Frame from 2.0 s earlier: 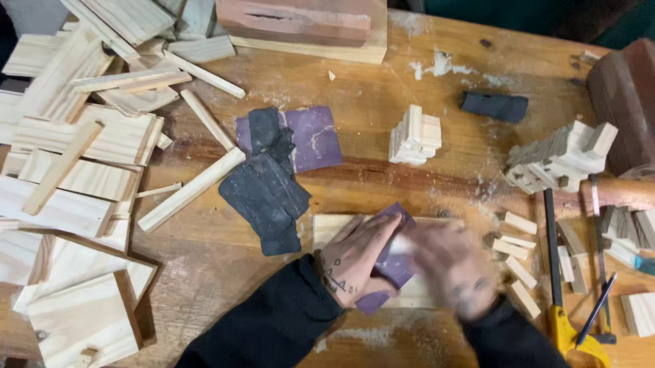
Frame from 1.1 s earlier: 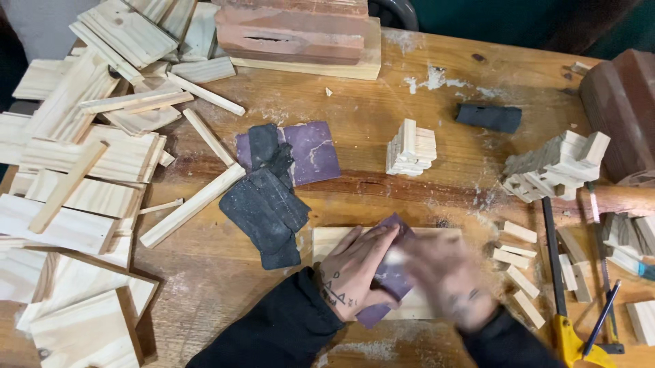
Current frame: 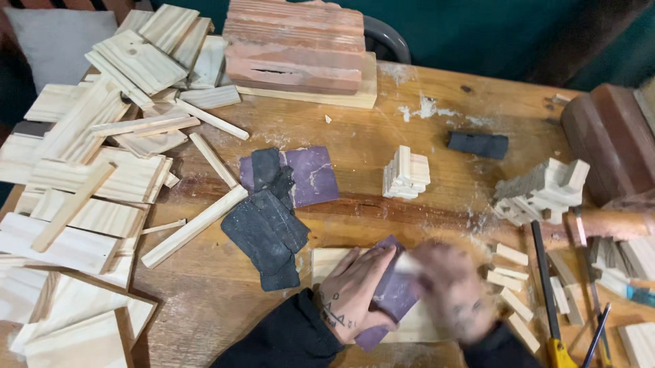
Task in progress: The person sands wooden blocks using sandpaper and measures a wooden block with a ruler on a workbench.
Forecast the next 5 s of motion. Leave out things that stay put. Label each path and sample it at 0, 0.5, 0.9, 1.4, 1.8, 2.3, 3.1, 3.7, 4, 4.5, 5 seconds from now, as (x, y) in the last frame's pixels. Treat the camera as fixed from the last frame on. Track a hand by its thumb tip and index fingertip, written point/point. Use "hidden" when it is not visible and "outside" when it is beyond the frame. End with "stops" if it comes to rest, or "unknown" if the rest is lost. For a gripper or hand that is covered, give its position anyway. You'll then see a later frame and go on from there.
small sanded wooden block: (409, 265) (402, 272) (411, 266) (457, 222) (427, 158) (419, 163) stops
small pale wooden block: (562, 266) (562, 266) (562, 266) (562, 266) (562, 266) (562, 266) (562, 266) (562, 266) (562, 266) (562, 266) (596, 275)
left hand: (396, 331)/(391, 248) (394, 327)/(390, 246) (391, 330)/(388, 248) (395, 327)/(389, 250) (396, 325)/(390, 250) (394, 324)/(391, 250) (397, 329)/(391, 252) (407, 306)/(411, 277) (382, 299)/(363, 312) (348, 286)/(362, 303) (354, 283)/(375, 299)
right hand: (404, 274)/(402, 252) (398, 279)/(397, 255) (408, 286)/(403, 265) (474, 219)/(459, 197) (427, 158)/(432, 147) (424, 186)/(421, 142) (415, 187)/(418, 144) outside outside (610, 309)/(614, 306) (606, 293)/(590, 304)

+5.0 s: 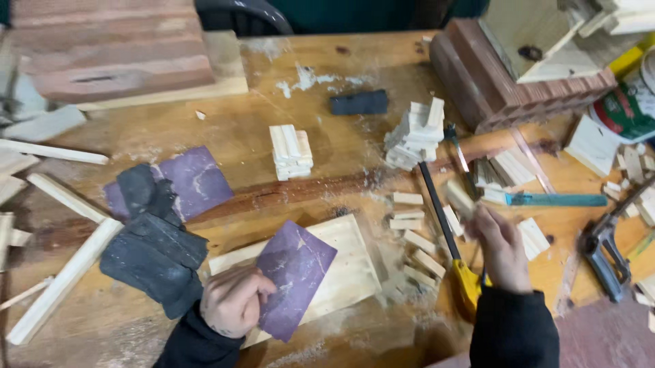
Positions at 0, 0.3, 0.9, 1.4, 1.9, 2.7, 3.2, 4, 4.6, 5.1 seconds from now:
small pale wooden block: (461, 199) (389, 254) (259, 261) (257, 256) (253, 250) (264, 252) (274, 244) (278, 222) (262, 230) (275, 230)
translucent blue ruler: (551, 200) (551, 200) (551, 200) (545, 196) (635, 183) (459, 221) (406, 266) (342, 202) (338, 218) (312, 232)
left hand: (244, 282)/(268, 291) (274, 294)/(279, 257) (263, 268)/(265, 254) (261, 264)/(262, 249) (251, 257)/(256, 242) (260, 261)/(265, 245) (275, 260)/(264, 233) (259, 248)/(259, 207) (235, 248)/(254, 205) (229, 251)/(241, 198)
right hand: (472, 212)/(463, 225) (415, 247)/(404, 262) (539, 226)/(538, 202) (538, 202)/(528, 193) outside (508, 208)/(549, 159) (474, 249)/(429, 222) (370, 192)/(373, 184) (370, 211)/(373, 200) (312, 233)/(301, 211)

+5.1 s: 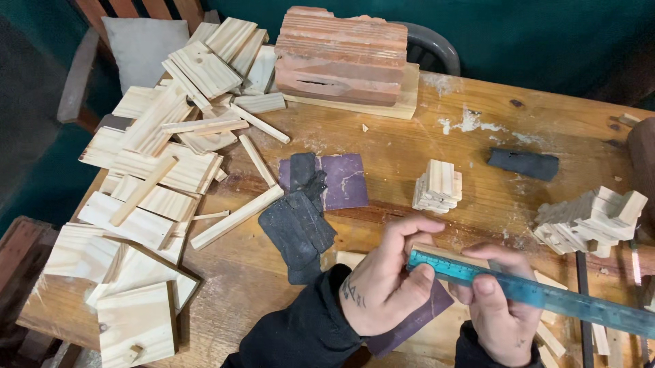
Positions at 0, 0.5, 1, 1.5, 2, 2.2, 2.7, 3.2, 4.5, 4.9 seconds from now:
small pale wooden block: (449, 263) (452, 268) (453, 268) (453, 269) (455, 270) (454, 270) (457, 276) (457, 276) (437, 257) (441, 263)
translucent blue ruler: (542, 294) (544, 300) (545, 301) (546, 301) (546, 302) (546, 302) (547, 303) (546, 300) (536, 281) (541, 287)
left hand: (429, 268)/(435, 224) (435, 278)/(436, 240) (436, 280)/(440, 241) (435, 278)/(439, 240) (436, 279)/(440, 241) (436, 279)/(440, 241) (440, 285)/(440, 257) (437, 285)/(438, 256) (416, 261)/(414, 239) (421, 265)/(420, 245)
right hand: (482, 281)/(469, 254) (487, 283)/(484, 265) (488, 288)/(487, 269) (491, 288)/(490, 268) (490, 289)/(486, 267) (492, 288)/(489, 267) (492, 293)/(492, 270) (488, 291)/(489, 270) (481, 289)/(485, 242) (495, 286)/(479, 256)

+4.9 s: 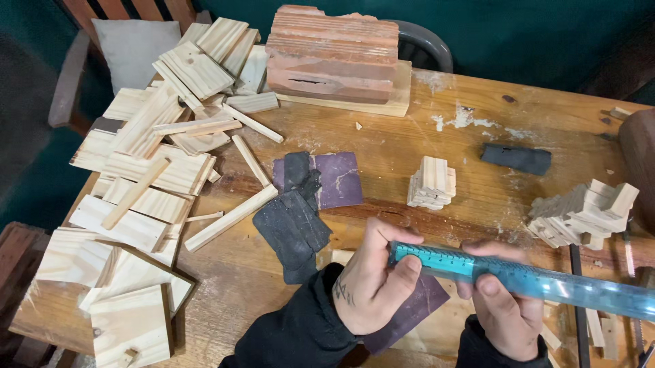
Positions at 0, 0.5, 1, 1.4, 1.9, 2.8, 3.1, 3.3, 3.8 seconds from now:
translucent blue ruler: (532, 280) (532, 281) (534, 280) (533, 282) (535, 283) (534, 284) (533, 282) (533, 282) (553, 268)
left hand: (413, 262)/(412, 241) (417, 267)/(412, 243) (425, 272)/(416, 244) (424, 270)/(418, 247) (428, 277)/(421, 251) (428, 280)/(416, 254) (425, 279)/(413, 254) (421, 283)/(409, 255) (420, 285)/(402, 262)
right hand: (487, 281)/(472, 251) (485, 277)/(471, 254) (493, 281)/(475, 256) (493, 282)/(481, 257) (494, 282)/(478, 259) (495, 283)/(479, 257) (491, 289)/(474, 258) (480, 302)/(471, 252) (578, 269)/(544, 251)

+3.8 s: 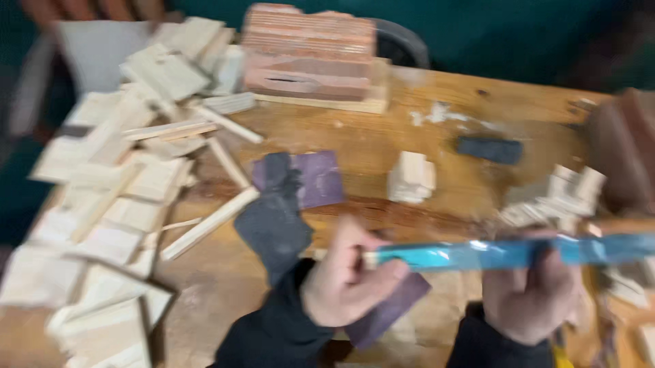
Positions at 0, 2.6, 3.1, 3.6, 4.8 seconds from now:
small pale wooden block: (407, 257) (400, 257) (428, 301) (433, 285) (403, 250)
translucent blue ruler: (522, 252) outside outside outside hidden
left hand: (397, 278)/(379, 257) (399, 282)/(374, 243) (418, 313)/(411, 277) (413, 299)/(418, 261) (381, 231)/(381, 254)
right hand: (543, 253)/(512, 237) (394, 350)/(388, 335) unknown

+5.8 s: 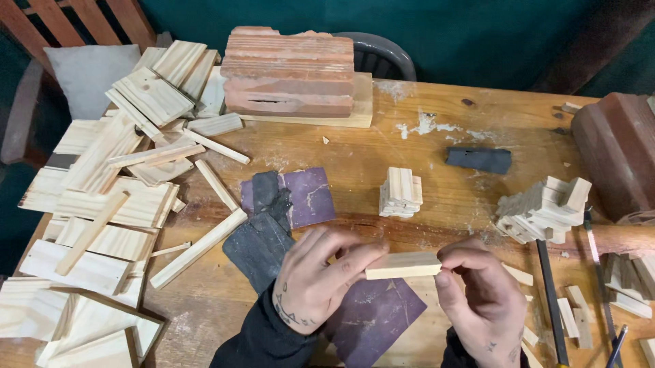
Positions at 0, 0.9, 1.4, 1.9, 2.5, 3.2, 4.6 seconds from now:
small pale wooden block: (403, 266) (393, 293) hidden hidden (402, 263) (405, 282) (406, 259)
left hand: (364, 267)/(381, 244) (368, 290)/(375, 267) outside unknown
right hand: (441, 272)/(442, 266) (469, 273)/(474, 275) (477, 273)/(490, 271) (478, 273)/(489, 270) (438, 272)/(441, 257) (431, 279)/(434, 278) (431, 259)/(436, 252)

